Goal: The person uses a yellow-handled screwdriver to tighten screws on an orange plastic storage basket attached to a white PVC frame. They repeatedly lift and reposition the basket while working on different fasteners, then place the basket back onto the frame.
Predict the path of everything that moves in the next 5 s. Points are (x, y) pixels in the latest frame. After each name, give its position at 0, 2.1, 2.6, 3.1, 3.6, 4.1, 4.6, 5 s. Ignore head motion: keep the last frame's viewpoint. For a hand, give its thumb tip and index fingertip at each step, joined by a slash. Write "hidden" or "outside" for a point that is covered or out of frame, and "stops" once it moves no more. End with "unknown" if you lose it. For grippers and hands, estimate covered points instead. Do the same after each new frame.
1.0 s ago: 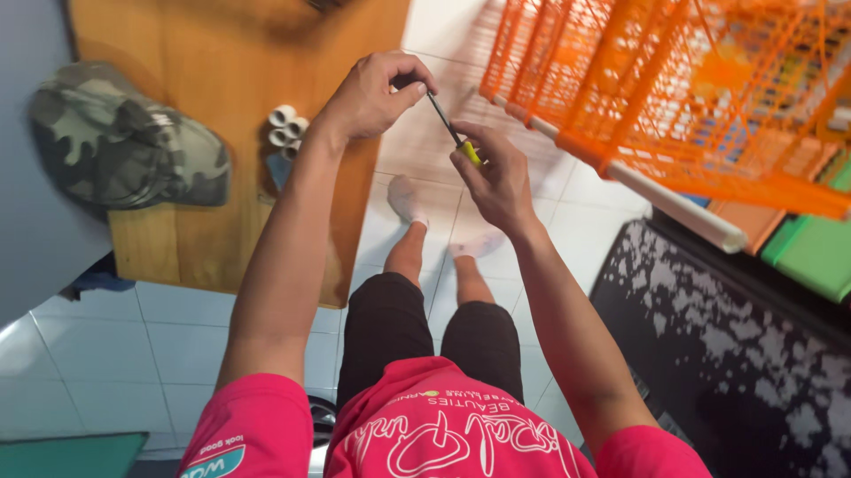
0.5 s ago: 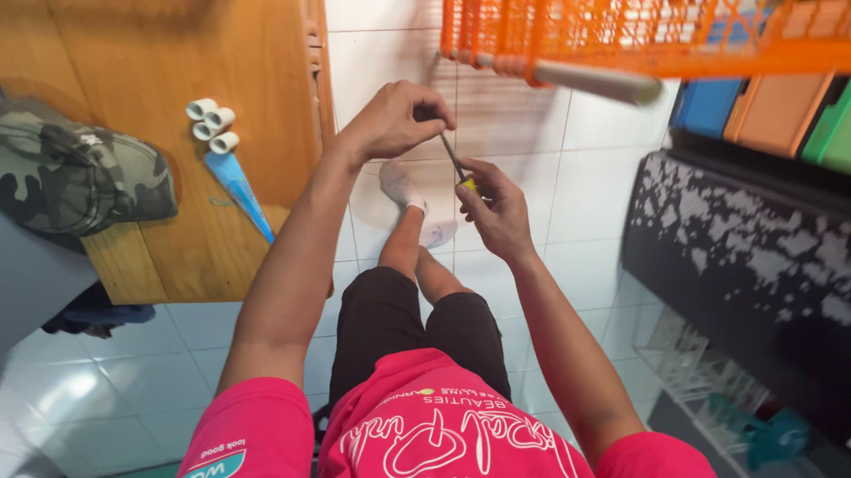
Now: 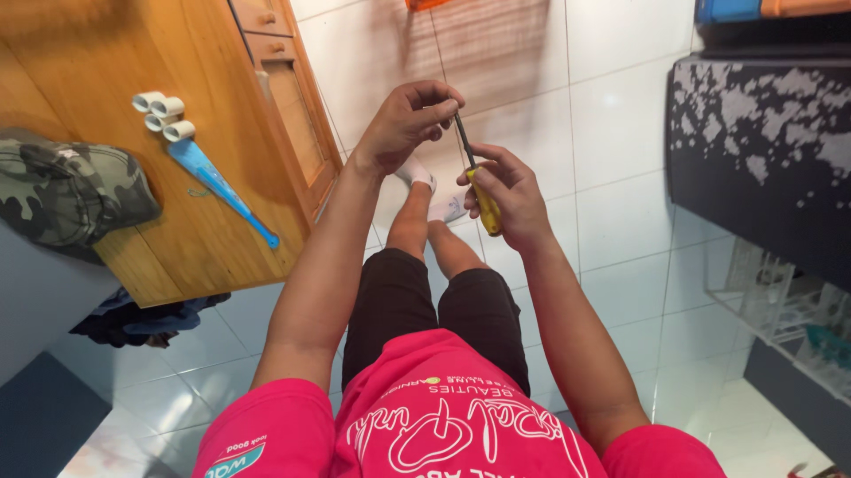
yellow-handled screwdriver: (475, 173) (481, 73) (481, 72) (469, 76) (470, 70) (464, 71) stops
right hand: (479, 172)/(469, 145) (469, 59)/(472, 66) (474, 76)/(484, 67) (473, 82)/(462, 81) (468, 86)/(471, 82) (457, 91)/(465, 88) (468, 89)/(465, 88) (466, 88)/(461, 89)

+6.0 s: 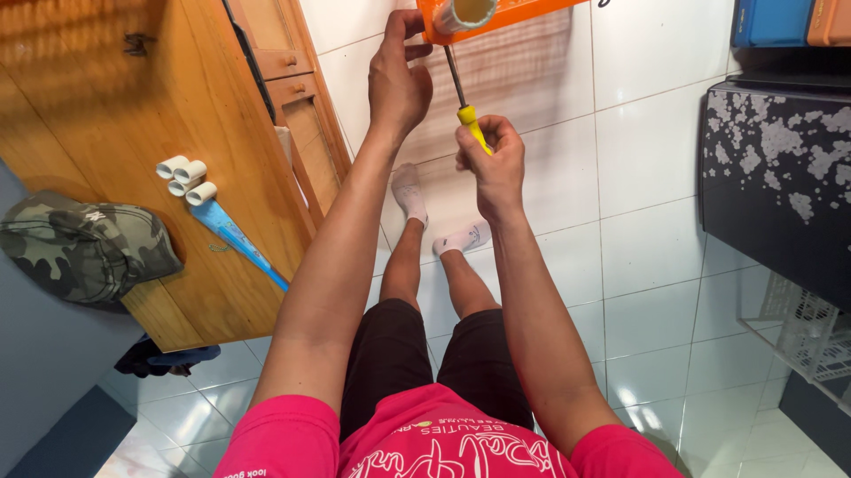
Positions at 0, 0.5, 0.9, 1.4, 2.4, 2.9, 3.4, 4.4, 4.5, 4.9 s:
yellow-handled screwdriver: (465, 112) (463, 110) (461, 108) (465, 106) (460, 103) (454, 101) (455, 110) (147, 151) (138, 149) (148, 146)
left hand: (414, 71)/(419, 17) (413, 71)/(419, 20) (412, 72)/(419, 20) (411, 67)/(418, 16) (407, 70)/(414, 19) (412, 75)/(412, 16) (416, 71)/(397, 14) (189, 163)/(169, 144) stops
right hand: (468, 124)/(469, 127) (476, 117)/(459, 122) (459, 122)/(445, 122) (462, 117)/(466, 114) (465, 106)/(457, 115) (450, 103)/(450, 109) (447, 114)/(449, 119) (186, 168)/(189, 159) (183, 171)/(182, 159) (132, 82)/(88, 30)

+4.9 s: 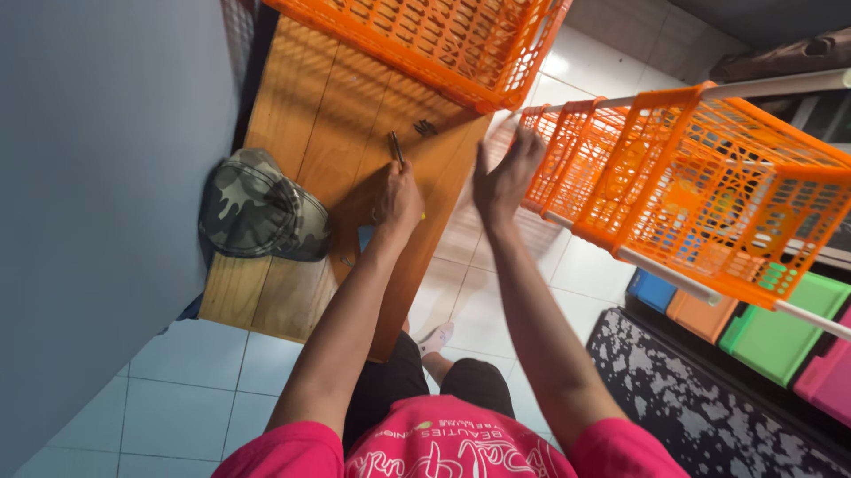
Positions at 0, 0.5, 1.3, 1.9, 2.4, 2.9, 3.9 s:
yellow-handled screwdriver: (399, 157) (397, 143) (419, 162) stops
orange plastic basket: (432, 40) outside (758, 151) (850, 274) (825, 257) (804, 253) (760, 236)
left hand: (411, 187)/(405, 162) (429, 180)/(421, 157) (556, 155)/(540, 95) (657, 242)/(693, 208) (635, 240)/(660, 226) (623, 238)/(637, 229) (644, 241)/(643, 235)
right hand: (480, 146)/(512, 125) (522, 106)/(532, 95) outside outside outside outside outside

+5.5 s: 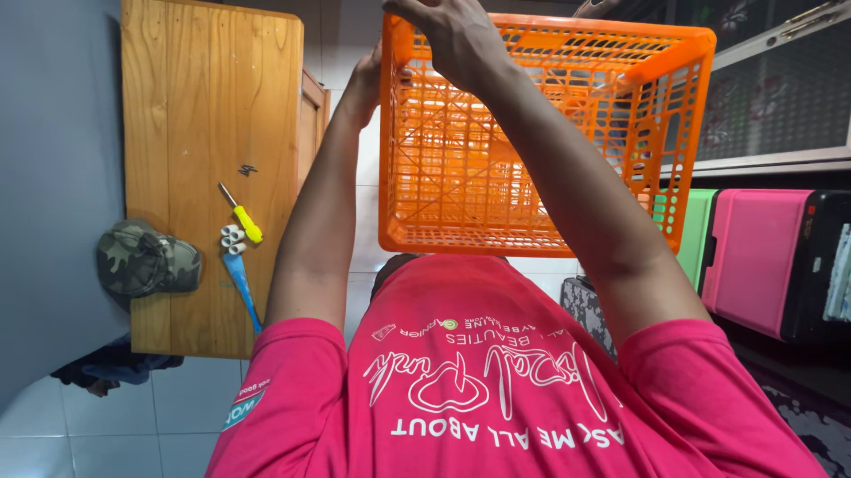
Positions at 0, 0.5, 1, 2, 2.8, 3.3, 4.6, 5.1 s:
orange plastic basket: (532, 139) (543, 143) (510, 151) (505, 143) (509, 85) (463, 34) outside (518, 22)
orange basket rack with white PVC frame: (485, 166) (485, 166) (485, 166) (485, 166) (473, 166) (463, 166) (481, 148) (480, 152)
left hand: (385, 34)/(405, 50) (396, 38)/(399, 50) (486, 25)/(462, 7) (351, 203)/(354, 181) (402, 107)/(404, 100) (373, 55)/(375, 52) (331, 10)/(348, 28) (338, 21)/(361, 30)

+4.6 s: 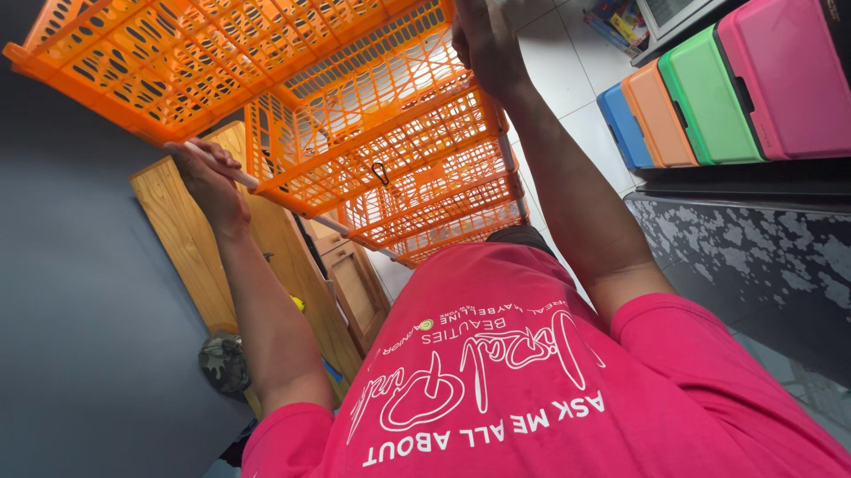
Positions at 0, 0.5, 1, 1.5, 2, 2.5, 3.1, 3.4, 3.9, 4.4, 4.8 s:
orange plastic basket: (213, 56) (329, 52) (398, 11) (368, 41) (343, 68) (378, 95) (403, 134) (404, 127) (398, 109) (407, 107) (415, 109)
orange basket rack with white PVC frame: (399, 166) (385, 181) (379, 200) (383, 201) (390, 197) (394, 171) (404, 157) (403, 131) stops
left hand: (166, 149)/(202, 148) (183, 151)/(211, 144) (187, 158)/(228, 147) (200, 159)/(215, 140) (201, 181)/(229, 163) (282, 206)/(289, 189) (313, 229)/(328, 218) (255, 159)/(293, 147) (219, 57)/(261, 56) (226, 58)/(261, 65) (275, 151)/(282, 162)
right hand: outside/(466, 48) outside/(509, 22) outside/(527, 28) outside/(520, 15) (549, 21)/(516, 24) (543, 82)/(507, 84) (557, 125)/(549, 119) (544, 43)/(534, 43) outside outside (541, 64)/(540, 57)

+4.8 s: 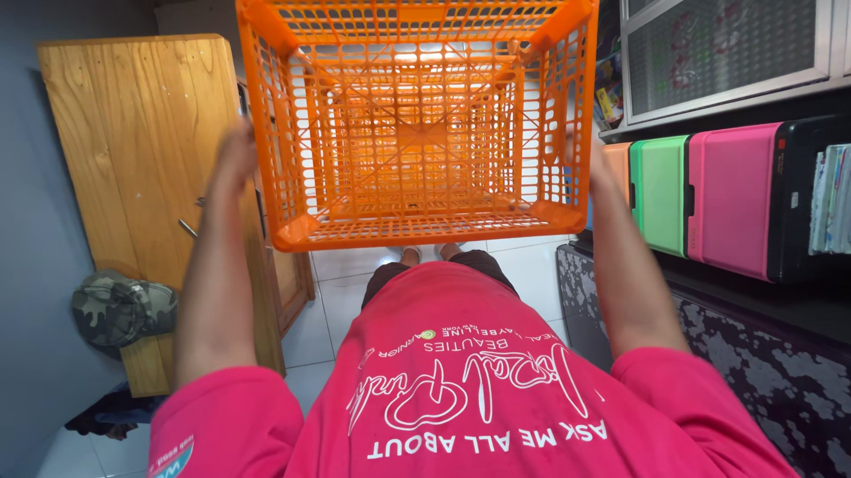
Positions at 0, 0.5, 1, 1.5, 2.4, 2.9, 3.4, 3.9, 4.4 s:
orange plastic basket: (420, 126) (422, 126) (393, 110) (355, 118) (340, 106) (343, 106) (359, 120) (360, 153) (380, 215)
orange basket rack with white PVC frame: (418, 149) (414, 173) (408, 220) (432, 209) (446, 209) (441, 210) (438, 215) (428, 221) (409, 263)
left hand: (263, 121)/(265, 132) (318, 227)/(322, 219) (306, 183)/(303, 178) (308, 167)/(303, 157) (300, 155)/(274, 132) (303, 150)/(281, 128) (308, 156)/(282, 132) (291, 183)/(274, 166) (281, 267)/(283, 259)
right hand: (550, 132)/(549, 124) (516, 223)/(512, 211) (511, 189)/(509, 176) (536, 154)/(514, 156) (530, 148)/(510, 159) (525, 151)/(510, 164) (541, 151)/(516, 158) (560, 170)/(535, 171) (536, 240)/(513, 217)

